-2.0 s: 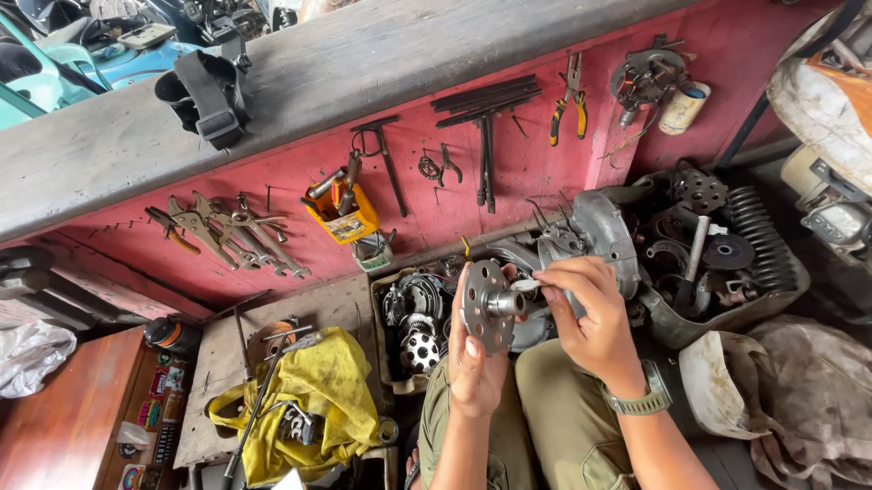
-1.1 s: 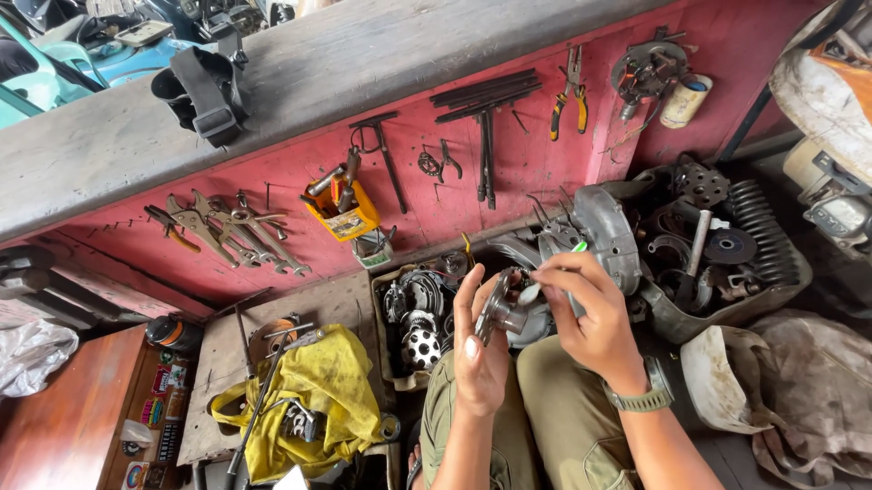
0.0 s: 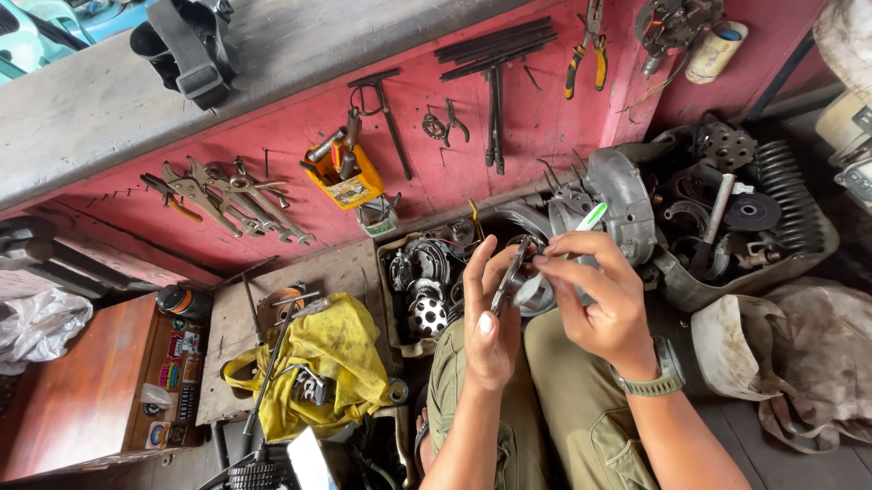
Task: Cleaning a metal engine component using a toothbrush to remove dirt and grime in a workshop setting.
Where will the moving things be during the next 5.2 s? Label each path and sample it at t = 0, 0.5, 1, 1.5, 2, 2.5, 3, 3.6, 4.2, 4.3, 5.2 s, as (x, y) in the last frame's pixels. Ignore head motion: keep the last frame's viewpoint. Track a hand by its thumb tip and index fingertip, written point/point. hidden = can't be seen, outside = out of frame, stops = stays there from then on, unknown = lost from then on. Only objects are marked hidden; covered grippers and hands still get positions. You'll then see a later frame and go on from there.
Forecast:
perforated metal gear with hub: (510, 279) (516, 282) (518, 280) (516, 278) (507, 280) (497, 271) (494, 269) (492, 271) (488, 271) (489, 270) (497, 266)
green and white toothbrush: (567, 244) (575, 241) (570, 245) (573, 241) (563, 242) (562, 246) (555, 251) (552, 254) stops
left hand: (489, 323)/(491, 241) (492, 321)/(496, 242) (493, 316)/(500, 241) (490, 309)/(500, 241) (469, 296)/(506, 238) (459, 292)/(463, 235) (473, 298)/(446, 237) (491, 301)/(441, 240) (492, 300)/(440, 240) (491, 297)/(438, 239) (531, 304)/(442, 236)
right hand: (550, 264)/(537, 260) (566, 248)/(552, 240) (555, 258)/(537, 256) (564, 254)/(540, 250) (568, 245)/(548, 236) (567, 244)/(561, 233) (559, 247)/(546, 241) (553, 251)/(541, 248) (549, 258)/(536, 257) (550, 254)/(540, 252) (556, 262)/(544, 255)

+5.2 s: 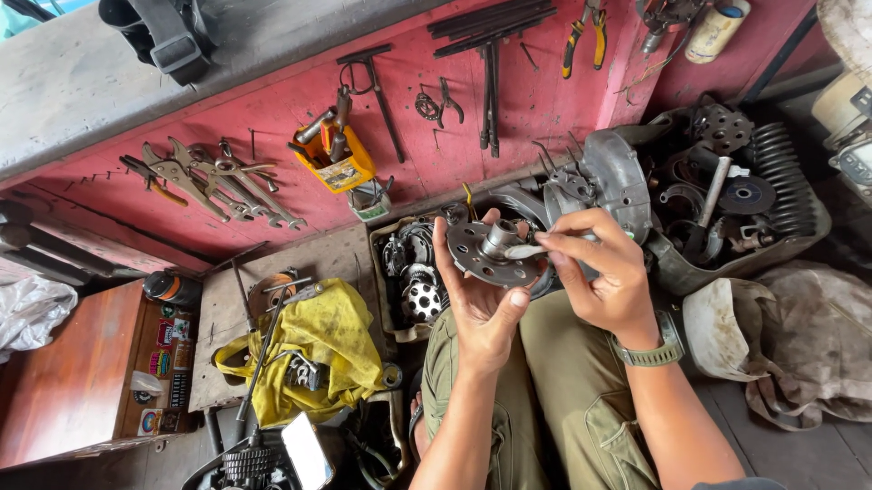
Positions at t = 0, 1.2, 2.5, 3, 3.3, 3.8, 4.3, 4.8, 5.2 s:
green and white toothbrush: (550, 245) (556, 241) (573, 233) (554, 248) (550, 251) (560, 243) (549, 251) stops
left hand: (528, 289)/(437, 221) (473, 296)/(451, 219) (450, 290)/(464, 219) (523, 297)/(448, 219) (541, 293)/(432, 227) (546, 291)/(437, 226) (540, 290)/(421, 233) (540, 294)/(422, 233) (469, 290)/(435, 231)

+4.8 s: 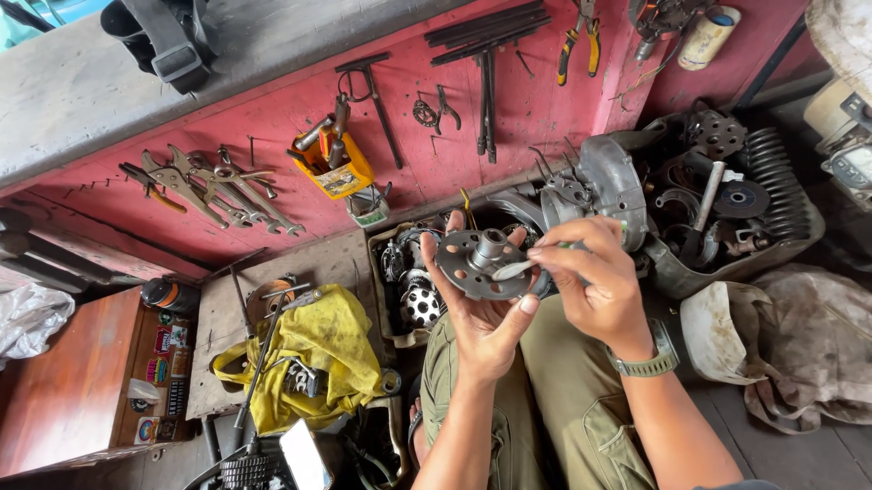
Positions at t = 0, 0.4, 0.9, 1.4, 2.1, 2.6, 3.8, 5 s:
left hand: (537, 298)/(420, 238) (467, 294)/(432, 236) (480, 298)/(443, 228) (487, 303)/(439, 227) (488, 296)/(432, 229) (478, 296)/(426, 231) (512, 305)/(436, 229) (540, 297)/(444, 240)

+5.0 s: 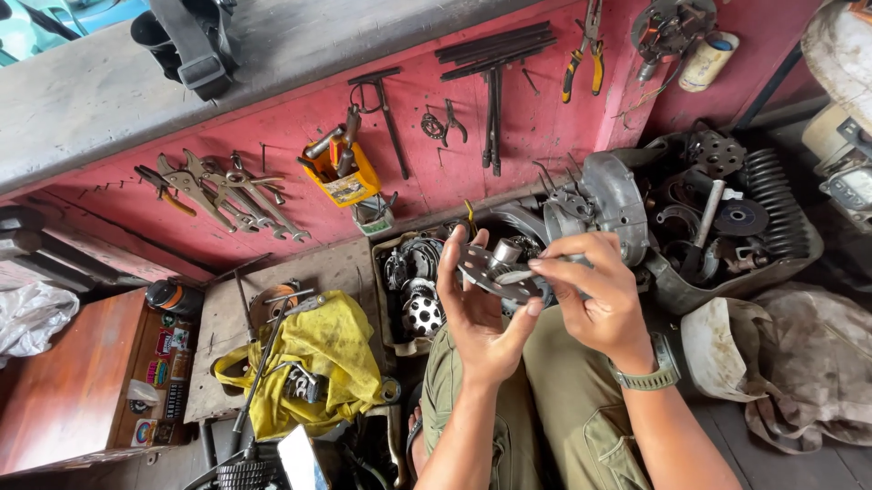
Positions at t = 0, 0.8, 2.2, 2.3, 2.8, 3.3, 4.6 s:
green and white toothbrush: (546, 268) (564, 262) (559, 276) (555, 280) (561, 272) (551, 279) (556, 273)
left hand: (544, 303)/(453, 246) (548, 306)/(458, 261) (553, 307)/(470, 274) (553, 306)/(470, 275) (548, 309)/(455, 273) (547, 311)/(457, 272) (545, 325)/(445, 272)
right hand: (545, 268)/(533, 267) (562, 262)/(550, 259) (563, 274)/(547, 272) (557, 282)/(545, 279) (559, 272)/(547, 272) (545, 284)/(537, 280) (552, 274)/(541, 273)

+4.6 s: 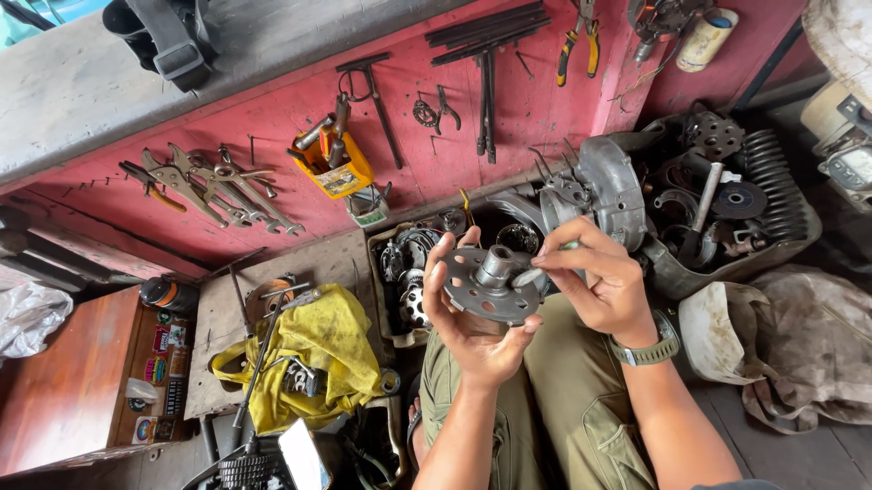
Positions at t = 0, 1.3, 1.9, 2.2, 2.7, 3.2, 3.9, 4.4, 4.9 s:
green and white toothbrush: (552, 263) (553, 262) (551, 266) (549, 269) (547, 271) (549, 273) (548, 276) (548, 272) (544, 278)
right hand: (547, 264)/(536, 263) (547, 264)/(537, 264) (545, 268)/(537, 267) (544, 272)/(534, 272) (545, 274)/(534, 273) (544, 274)/(536, 273) (543, 278)/(534, 278) (543, 273)/(534, 274) (538, 280)/(529, 281)

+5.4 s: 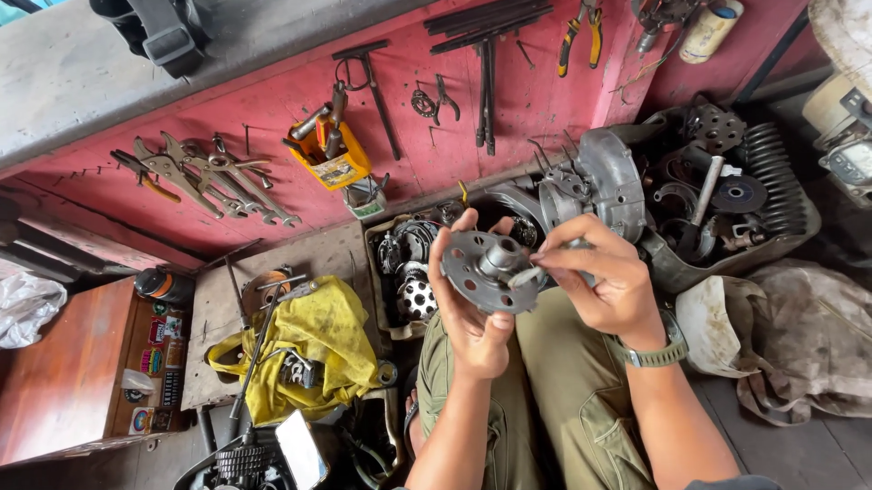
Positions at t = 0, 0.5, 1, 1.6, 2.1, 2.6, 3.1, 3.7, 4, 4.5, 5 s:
left hand: (510, 318)/(443, 232) (525, 312)/(440, 234) (507, 317)/(441, 225) (503, 316)/(448, 221) (484, 300)/(429, 222) (550, 311)/(435, 222) (540, 306)/(430, 225) (544, 310)/(421, 234) (546, 306)/(418, 240) (550, 314)/(425, 230) (543, 312)/(427, 230)

